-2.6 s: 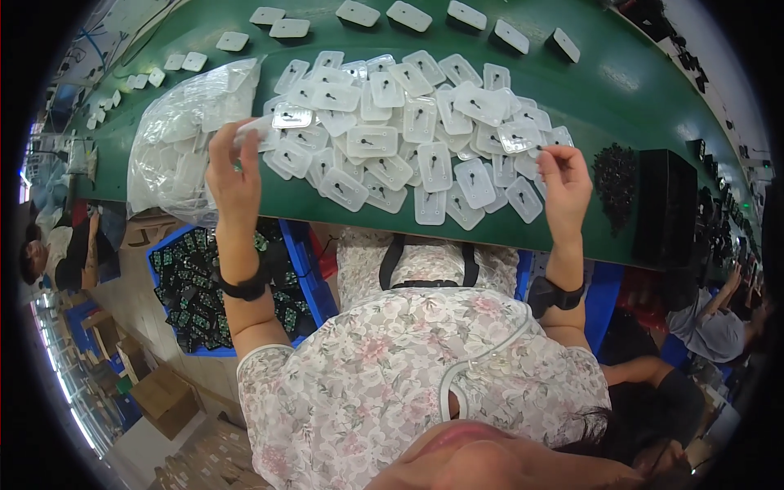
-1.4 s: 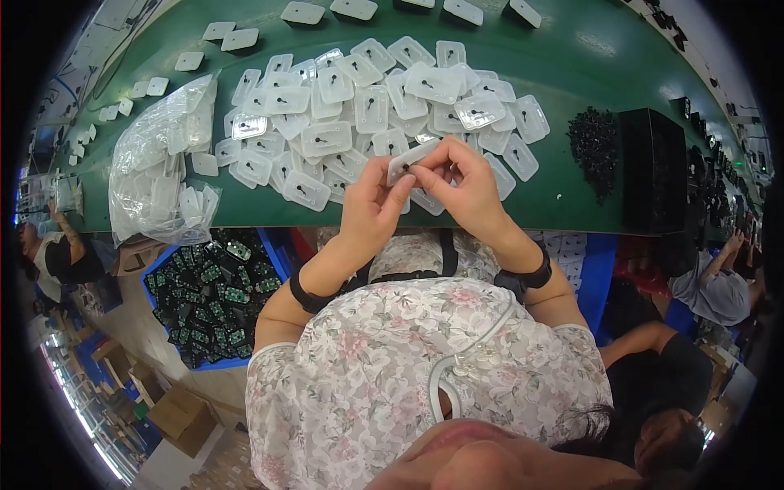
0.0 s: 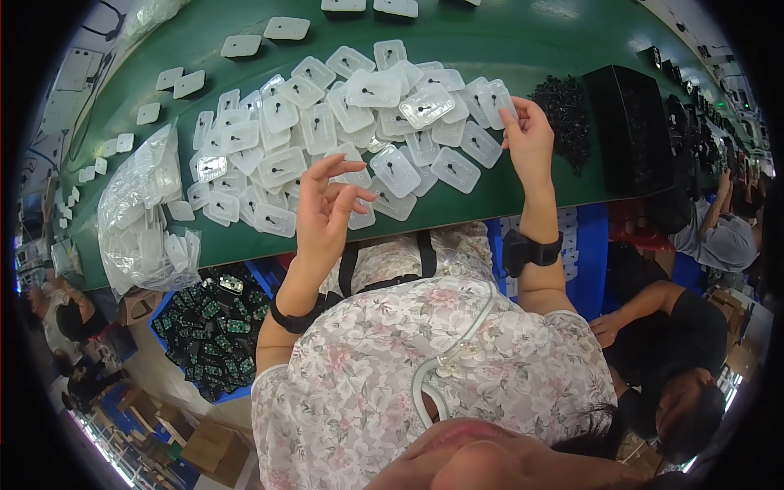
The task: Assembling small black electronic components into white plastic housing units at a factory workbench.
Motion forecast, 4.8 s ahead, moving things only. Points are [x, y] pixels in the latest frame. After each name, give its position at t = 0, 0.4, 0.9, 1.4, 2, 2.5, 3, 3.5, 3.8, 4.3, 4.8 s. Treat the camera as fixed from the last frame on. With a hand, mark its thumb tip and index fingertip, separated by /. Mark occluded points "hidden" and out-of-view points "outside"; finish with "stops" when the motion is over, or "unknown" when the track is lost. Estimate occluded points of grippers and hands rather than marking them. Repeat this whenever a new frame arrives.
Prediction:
white plastic housing: [180, 211] [180, 211] [180, 211] [190, 208] [196, 206] [347, 163] [354, 168] [367, 180] [389, 177] [489, 98] [484, 97]
small black component: hidden hidden hidden [568, 101] [435, 107] [347, 174] [346, 181] [367, 185] [384, 178] [489, 94] [482, 93]
left hand: [352, 187]/[341, 154] [304, 190]/[295, 167] [175, 216]/[166, 213] [179, 190]/[175, 199] [190, 217]/[183, 208] [342, 179]/[345, 162] [352, 187]/[352, 172] [357, 191]/[360, 183] [365, 191]/[365, 169] [331, 181]/[325, 155] [247, 196]/[241, 178]
right hand: [502, 110]/[506, 100] [542, 97]/[556, 92] [564, 92]/[568, 94] [581, 83]/[583, 85] [461, 107]/[458, 93] [373, 169]/[376, 164] [368, 177]/[373, 172] [378, 184]/[385, 166] [402, 179]/[408, 162] [492, 106]/[506, 102] [556, 100]/[570, 97]

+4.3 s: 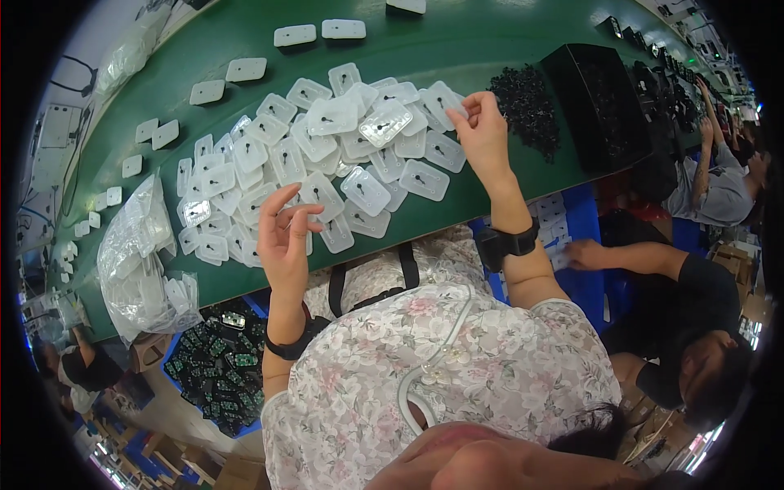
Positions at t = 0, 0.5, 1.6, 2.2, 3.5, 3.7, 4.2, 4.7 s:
white plastic housing: hidden hidden [177, 239] [173, 257] [339, 188] [343, 184] [344, 175] [342, 187]
small black component: hidden hidden [528, 82] [462, 91] [348, 192] [350, 195] [343, 187] [351, 191]
left hand: [303, 213]/[295, 189] [231, 237]/[223, 221] [172, 244]/[173, 247] [163, 272]/[153, 273] [324, 213]/[327, 196] [320, 213]/[327, 194] [334, 205]/[327, 189] [333, 205]/[327, 202]
right hand: [450, 111]/[464, 104] [516, 91]/[530, 85] [537, 70]/[538, 68] [456, 103]/[452, 96] [341, 199]/[343, 192] [344, 200]/[345, 196] [350, 192]/[351, 189] [345, 200]/[350, 190]

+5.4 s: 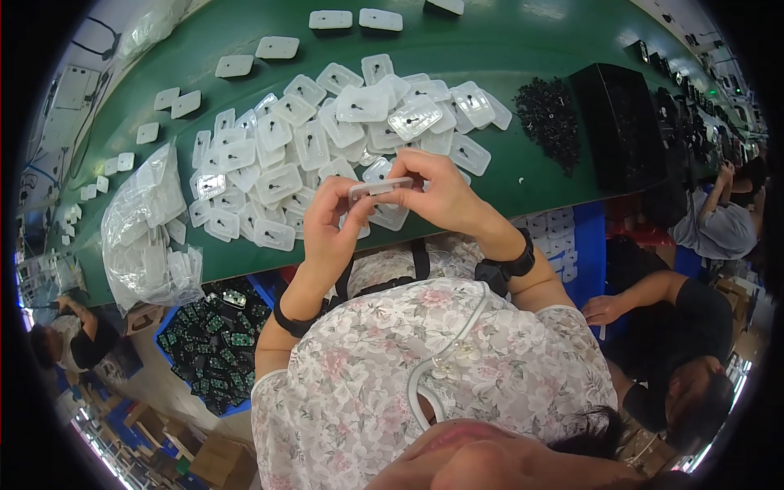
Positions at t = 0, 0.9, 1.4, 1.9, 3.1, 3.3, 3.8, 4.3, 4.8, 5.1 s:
white plastic housing: [381, 187] [469, 104] stops
white plastic housing: hidden hidden hidden hidden hidden hidden hidden hidden [160, 237] [255, 202]
small black component: [383, 186] [469, 99] stops
small black component: hidden hidden hidden hidden [539, 96] [536, 101] [510, 89] [497, 110] [460, 117] [324, 191]
left hand: [371, 202]/[365, 192] [247, 195]/[240, 183] [190, 221]/[181, 229] [181, 229]/[180, 229] [171, 204]/[169, 211] [168, 195]/[168, 202] [175, 232]/[156, 233] [186, 221]/[170, 212] [153, 232]/[142, 233] [229, 210]/[227, 198]
right hand: [388, 197]/[398, 184] [484, 102]/[499, 95] [554, 111]/[565, 108] [569, 102]/[576, 109] [543, 95]/[542, 95] [540, 95]/[542, 93] [520, 87]/[520, 84] [506, 103]/[507, 101] [472, 114]/[473, 110] [357, 178]/[356, 170]

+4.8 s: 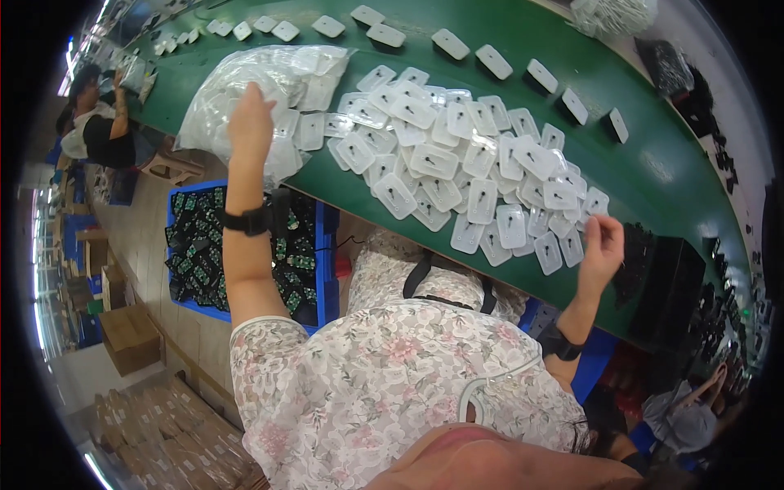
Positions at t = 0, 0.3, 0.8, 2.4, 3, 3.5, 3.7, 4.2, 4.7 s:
white plastic housing: [274, 113] [422, 159] [497, 190] [579, 196] [590, 196] stops
white plastic housing: [310, 131] [310, 131] [310, 131] [310, 131] [310, 131] [285, 129] [291, 126] [480, 193] [502, 205]
small black component: [589, 216] [503, 197] [501, 201] [578, 191] [589, 193] stops
small black component: hidden hidden hidden hidden hidden hidden [622, 248] [587, 203] [499, 208]
left hand: [271, 104]/[261, 96] [389, 145]/[393, 135] [477, 203]/[480, 196] [457, 207]/[459, 177] [307, 140]/[300, 114] [285, 125]/[277, 109] [283, 115]/[274, 108] [461, 184]/[466, 163] [491, 207]/[506, 205]
right hand: [592, 218]/[594, 216] [512, 205]/[520, 200] [507, 207]/[515, 207] [582, 206]/[590, 201] [610, 211]/[617, 213] [629, 255]/[636, 256] [626, 252]/[629, 256] [603, 221]/[606, 210] [513, 215]/[522, 205]

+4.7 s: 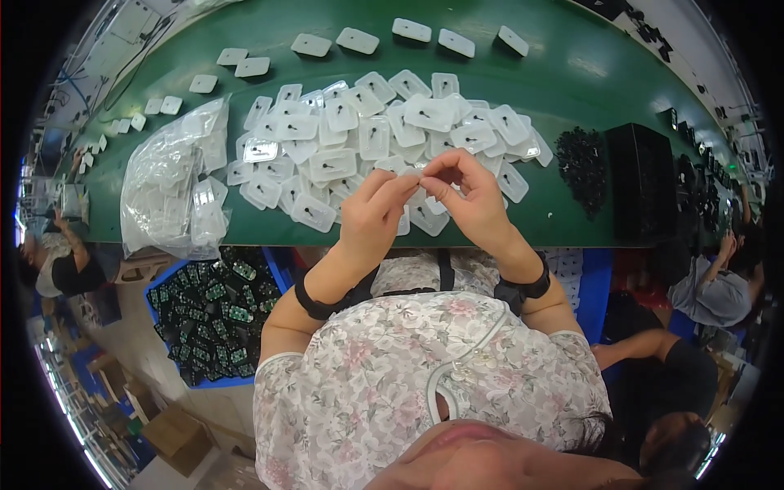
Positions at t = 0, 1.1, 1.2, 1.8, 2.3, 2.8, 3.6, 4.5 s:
white plastic housing: [410, 179] [403, 176] [408, 183] [409, 195] [260, 165] stops
white plastic housing: hidden hidden hidden hidden hidden hidden [213, 191] [406, 163]
small black component: [420, 179] hidden hidden [427, 190] [273, 156] [264, 159] [263, 158] hidden
left hand: [401, 185]/[413, 177] [406, 190]/[402, 187] [410, 192]/[406, 191] [396, 206]/[400, 199] [250, 165]/[254, 157] [240, 158]/[242, 153] [208, 195]/[197, 198] [404, 177]/[411, 165]
right hand: [426, 184]/[431, 169] [416, 184]/[424, 183] [423, 180]/[434, 177] [423, 196]/[436, 194] [468, 164]/[461, 154] [597, 157]/[605, 158] [611, 157]/[615, 163] [431, 177]/[432, 162]

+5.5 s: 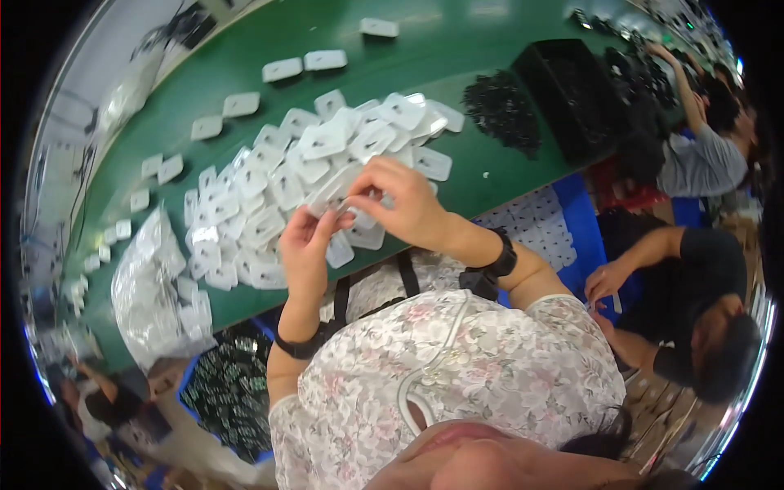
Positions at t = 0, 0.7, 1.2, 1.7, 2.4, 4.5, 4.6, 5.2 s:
white plastic housing: [333, 190] [346, 196] [366, 211] [210, 230] [218, 221] stops
white plastic housing: hidden hidden hidden hidden [206, 302] [352, 217] [351, 218] [354, 229]
small black component: [342, 203] [347, 204] [361, 217] [209, 230] [217, 218] stops
left hand: [330, 212]/[332, 204] [337, 217]/[336, 208] [341, 235]/[344, 220] [192, 244]/[191, 237] [192, 298]/[180, 294] [331, 222]/[339, 211] [330, 223]/[338, 212] [335, 233]/[342, 221]
right hand: [355, 201]/[360, 196] [356, 202]/[364, 189] [361, 221]/[365, 208] [388, 156]/[384, 149] [510, 98]/[517, 96] [496, 98]/[501, 97] [495, 98]/[500, 97] [510, 91]/[515, 89]

